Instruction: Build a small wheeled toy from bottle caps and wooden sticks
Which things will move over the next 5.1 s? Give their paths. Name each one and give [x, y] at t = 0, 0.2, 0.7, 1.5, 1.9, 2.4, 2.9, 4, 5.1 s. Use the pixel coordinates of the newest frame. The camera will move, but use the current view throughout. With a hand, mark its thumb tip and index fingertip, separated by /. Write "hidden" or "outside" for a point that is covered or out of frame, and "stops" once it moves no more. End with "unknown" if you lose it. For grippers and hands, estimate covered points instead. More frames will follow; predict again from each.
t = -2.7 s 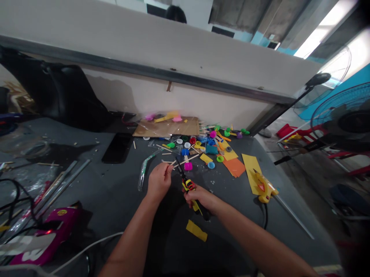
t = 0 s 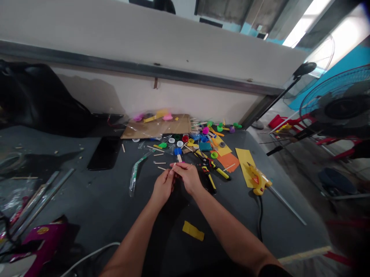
bunch of short wooden sticks: [172, 168] [174, 171] [175, 173] [174, 172] [174, 169] [161, 166] [161, 167] [177, 176] [169, 166]
single wooden stick offcut: [230, 167] [230, 167] [230, 167] [230, 167] [230, 167] hidden hidden [185, 167] [197, 154]
left hand: [175, 170]/[175, 179] [176, 171]/[177, 180] [179, 176]/[179, 182] [171, 178]/[174, 180] [174, 175]/[177, 172] [167, 170]/[168, 174] [166, 170]/[167, 173] [182, 179]/[180, 184] [173, 170]/[174, 174]
right hand: [173, 167]/[171, 165] [174, 166]/[173, 166] [176, 165]/[178, 168] [175, 168]/[172, 169] [175, 168]/[173, 167] [212, 159]/[211, 161] unknown

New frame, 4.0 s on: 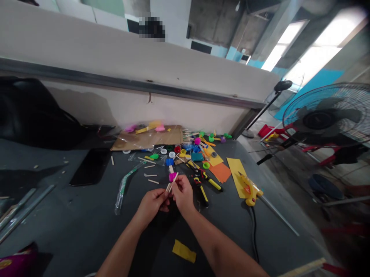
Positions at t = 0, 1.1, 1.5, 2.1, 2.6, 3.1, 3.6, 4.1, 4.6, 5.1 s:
bunch of short wooden sticks: [168, 189] [160, 179] [165, 184] [168, 191] [168, 189] [167, 186] [169, 186] [166, 185] [162, 179] [158, 177]
single wooden stick offcut: [174, 180] [189, 166] [181, 175] stops
left hand: [173, 192]/[172, 198] [164, 183]/[165, 187] [168, 188]/[168, 195] [170, 195]/[171, 201] [168, 193]/[170, 198] [163, 186]/[163, 192] [166, 188]/[167, 192] [162, 185]/[164, 189] [154, 183]/[158, 187] [152, 181]/[155, 185]
right hand: [173, 182]/[174, 182] [191, 168]/[191, 162] [165, 185]/[163, 182] [169, 185]/[168, 182] [173, 182]/[173, 181] [173, 182]/[173, 182] [173, 182]/[174, 181] [171, 181]/[171, 182] [179, 181]/[179, 182] [201, 187]/[208, 172]

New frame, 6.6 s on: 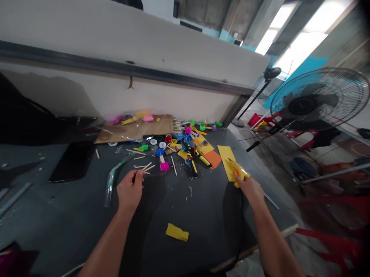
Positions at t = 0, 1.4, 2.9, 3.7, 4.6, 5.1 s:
yellow hot glue gun: [238, 172] [183, 168] [162, 187] [161, 186] [165, 183] [164, 183]
bunch of short wooden sticks: [147, 168] [166, 180] [141, 168] stops
left hand: [140, 171]/[143, 174] [158, 182]/[161, 187] [135, 173]/[139, 177] stops
right hand: [236, 176]/[241, 184] [171, 177]/[176, 171] [159, 194]/[156, 193] [158, 194]/[158, 189] [160, 191]/[160, 187] [160, 191]/[160, 188]

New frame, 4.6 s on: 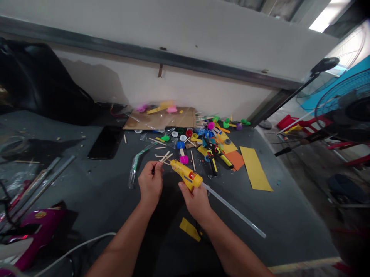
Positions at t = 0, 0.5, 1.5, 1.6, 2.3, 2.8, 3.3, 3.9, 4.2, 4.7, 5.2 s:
yellow hot glue gun: [188, 176] [186, 176] [187, 176] [190, 173] [190, 174] [193, 172] [190, 174] [195, 172] [199, 168] [291, 164] [266, 174]
bunch of short wooden sticks: [166, 157] [166, 157] [166, 157] [167, 157] [167, 157] [167, 158] [165, 157] [167, 157] [166, 158] [158, 154] [159, 155]
right hand: [181, 183]/[180, 179] [181, 183]/[180, 180] [182, 182]/[181, 180] [184, 181]/[183, 178] [184, 180]/[184, 179] [185, 179]/[183, 180] [183, 181]/[182, 184] [199, 180]/[189, 176] [203, 173]/[191, 172] [289, 173]/[278, 166] [265, 174]/[267, 180]

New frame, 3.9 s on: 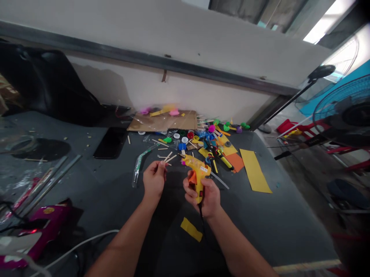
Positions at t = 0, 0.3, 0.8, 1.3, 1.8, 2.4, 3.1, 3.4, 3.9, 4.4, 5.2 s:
yellow hot glue gun: [197, 171] [201, 166] [287, 164] [265, 175] stops
bunch of short wooden sticks: [170, 158] [169, 158] [161, 155] [162, 155] [180, 167] [184, 172] [184, 171] stops
left hand: [164, 161]/[167, 166] [164, 161]/[167, 166] [158, 159]/[161, 162] [159, 160]/[160, 163] [172, 169]/[173, 174] [176, 173]/[176, 178] [175, 170]/[177, 174] [176, 171]/[177, 166] [176, 173]/[180, 169] [177, 170]/[178, 169] [179, 172]/[179, 167]
right hand: [201, 180]/[191, 176] [205, 173]/[193, 172] [286, 174]/[275, 167] [264, 176]/[266, 182] [222, 163]/[216, 160] [191, 170]/[189, 170] [192, 170]/[191, 171] stops

